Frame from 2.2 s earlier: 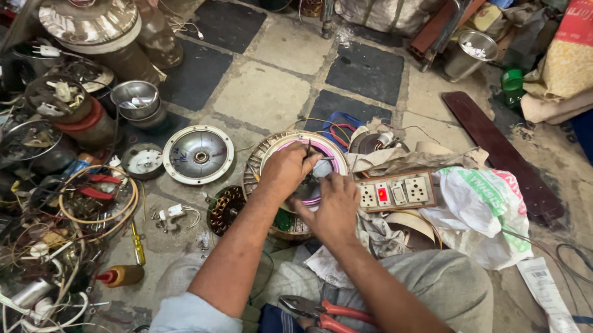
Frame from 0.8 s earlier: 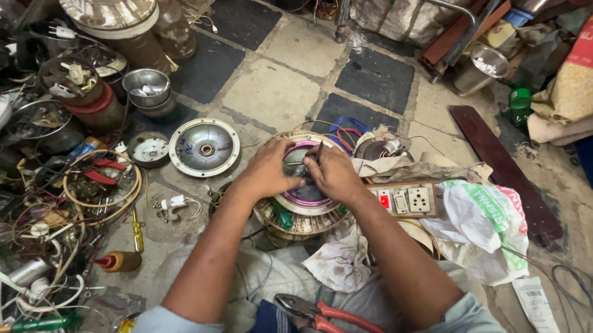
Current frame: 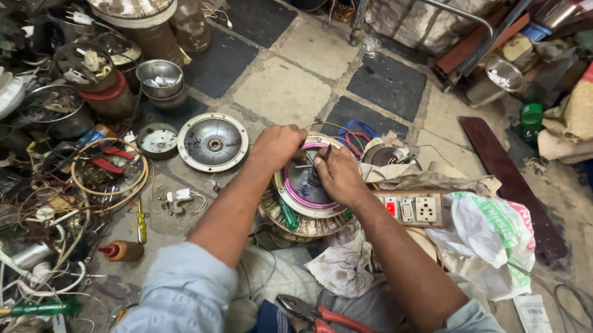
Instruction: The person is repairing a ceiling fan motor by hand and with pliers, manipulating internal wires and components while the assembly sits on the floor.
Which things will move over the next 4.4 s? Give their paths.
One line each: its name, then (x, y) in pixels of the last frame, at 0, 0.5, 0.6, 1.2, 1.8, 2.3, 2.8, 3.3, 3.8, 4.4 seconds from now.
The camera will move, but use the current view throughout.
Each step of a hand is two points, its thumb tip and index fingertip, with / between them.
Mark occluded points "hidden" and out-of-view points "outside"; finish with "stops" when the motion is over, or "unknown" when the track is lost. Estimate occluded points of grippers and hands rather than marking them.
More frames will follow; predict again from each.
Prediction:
left hand: (301, 154)/(299, 142) (307, 155)/(306, 146) (306, 157)/(306, 137) (316, 160)/(319, 149) (319, 184)/(320, 152) (323, 178)/(316, 151) (322, 177)/(317, 153) (321, 175)/(321, 159) (327, 171)/(321, 154) (335, 170)/(319, 152)
right hand: (317, 159)/(319, 158) (314, 160)/(316, 157) (314, 160)/(315, 155) (316, 159)/(314, 153) (317, 162)/(313, 150) (336, 178)/(355, 155) (321, 185)/(347, 143) (319, 183)/(342, 143) (318, 176)/(348, 141) (335, 189)/(328, 153)

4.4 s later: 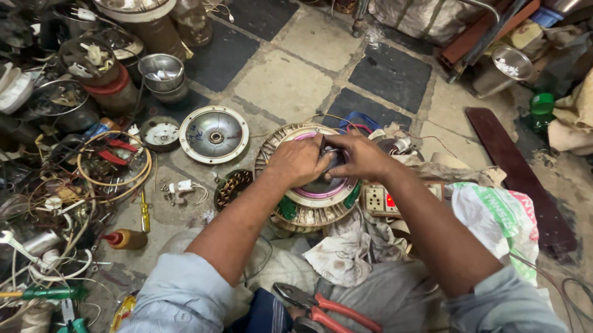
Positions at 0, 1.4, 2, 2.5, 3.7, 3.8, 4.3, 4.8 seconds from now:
left hand: (333, 154)/(317, 137) (331, 156)/(311, 137) (334, 150)/(314, 135) (327, 153)/(316, 133) (334, 144)/(317, 149) (334, 144)/(317, 147) (333, 144)/(317, 150) (319, 147)/(308, 127)
right hand: (333, 174)/(327, 139) (342, 180)/(349, 162) (311, 170)/(323, 155) (313, 167)/(322, 157) (310, 168)/(324, 161) (310, 167)/(324, 159) (311, 166)/(325, 161) (310, 169)/(322, 156)

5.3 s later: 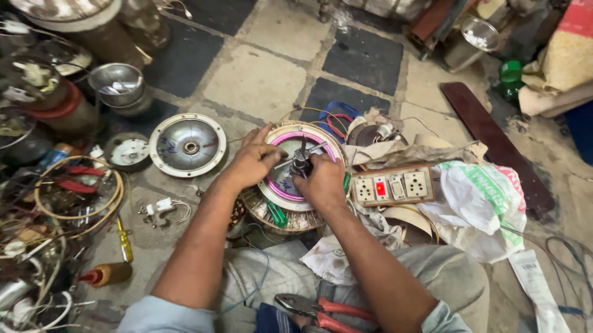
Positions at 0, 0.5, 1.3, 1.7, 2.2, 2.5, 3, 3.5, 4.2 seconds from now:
left hand: (279, 158)/(285, 152) (289, 180)/(293, 157) (289, 183)/(294, 153) (290, 184)/(293, 154) (293, 184)/(293, 154) (295, 182)/(295, 153) (312, 198)/(275, 174) (310, 187)/(287, 172) (305, 180)/(293, 171)
right hand: (295, 180)/(307, 164) (295, 180)/(308, 165) (299, 179)/(308, 165) (298, 182)/(307, 167) (317, 166)/(327, 146) (310, 153)/(312, 143) (334, 146)/(336, 145) (321, 141)/(313, 147) (312, 142)/(295, 143)

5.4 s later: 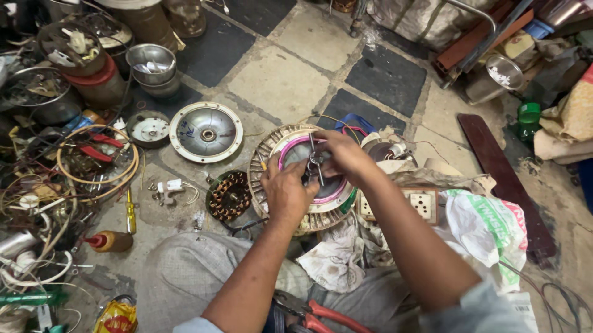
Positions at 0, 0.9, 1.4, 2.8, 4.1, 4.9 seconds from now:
cream fan motor cover with pink ring: (310, 171) (318, 173) (314, 170) (322, 166) (322, 169) (334, 192)
dark metal bearing puller with T-handle: (315, 162) (318, 166) (320, 162) (319, 159) (326, 165) (352, 194)
left hand: (315, 181)/(307, 160) (317, 185)/(308, 166) (318, 177)/(304, 171) (320, 182)/(309, 154) (314, 186)/(314, 157) (328, 228)/(336, 181)
right hand: (323, 140)/(314, 140) (331, 171)/(308, 153) (330, 168)/(336, 140) (327, 146)/(316, 150) (344, 149)/(331, 146) (372, 178)/(357, 184)

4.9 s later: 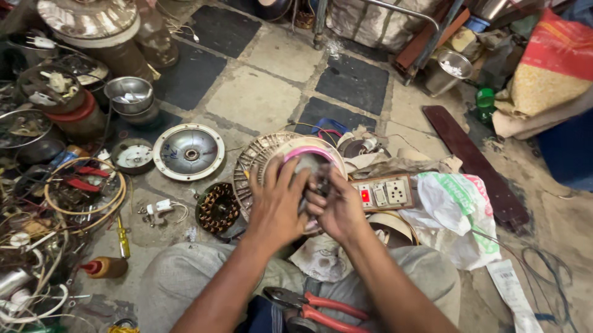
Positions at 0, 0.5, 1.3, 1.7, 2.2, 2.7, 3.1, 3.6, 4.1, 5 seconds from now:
cream fan motor cover with pink ring: (304, 183) (313, 197) (309, 187) (304, 170) (309, 174) (292, 172) (298, 184) (298, 195) (302, 183) (297, 177)
dark metal bearing puller with T-handle: (321, 183) (323, 208) (303, 195) (307, 175) (318, 185) (307, 190) (302, 193) (315, 184) (304, 160) (309, 178)
left hand: (303, 217)/(304, 172) (291, 205)/(296, 165) (295, 199)/(310, 146) (304, 190)/(267, 142) (294, 191)/(280, 158) (283, 198)/(264, 158) (289, 218)/(263, 160) (291, 199)/(251, 146) (254, 183)/(262, 176) (264, 191)/(256, 168)
right hand: (336, 167)/(323, 173) (359, 186)/(339, 214) (310, 180)/(305, 204) (370, 200)/(340, 189) (350, 180)/(329, 186) (342, 169)/(317, 191) (328, 168)/(306, 196) (327, 169)/(307, 175) (347, 172)/(346, 144) (293, 193)/(310, 178)

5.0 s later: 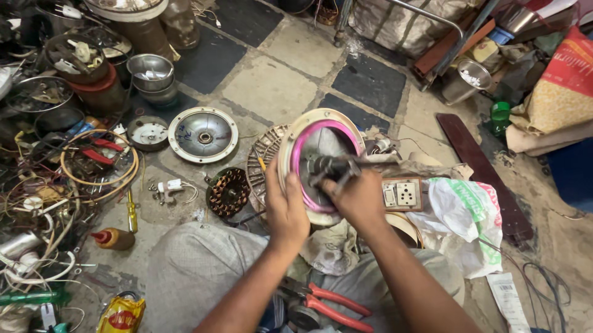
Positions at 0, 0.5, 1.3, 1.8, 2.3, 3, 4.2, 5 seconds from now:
cream fan motor cover with pink ring: (322, 166) (311, 160) (310, 158) (322, 158) (324, 171) (327, 168) (309, 159) (306, 164)
dark metal bearing puller with T-handle: (332, 169) (319, 153) (309, 151) (331, 159) (333, 171) (343, 169) (326, 169) (320, 169)
left hand: (291, 177)/(283, 155) (277, 154)/(280, 147) (299, 174)/(286, 137) (308, 179)/(288, 124) (332, 218)/(313, 175) (319, 212)/(312, 175) (289, 168)/(286, 167) (288, 162)/(280, 162)
right hand: (316, 183)/(332, 169) (313, 171)/(323, 159) (335, 140)/(318, 136) (348, 135)/(333, 151) (357, 156)/(346, 156) (365, 156)/(351, 160) (359, 149)/(343, 167) (354, 161)/(356, 156)

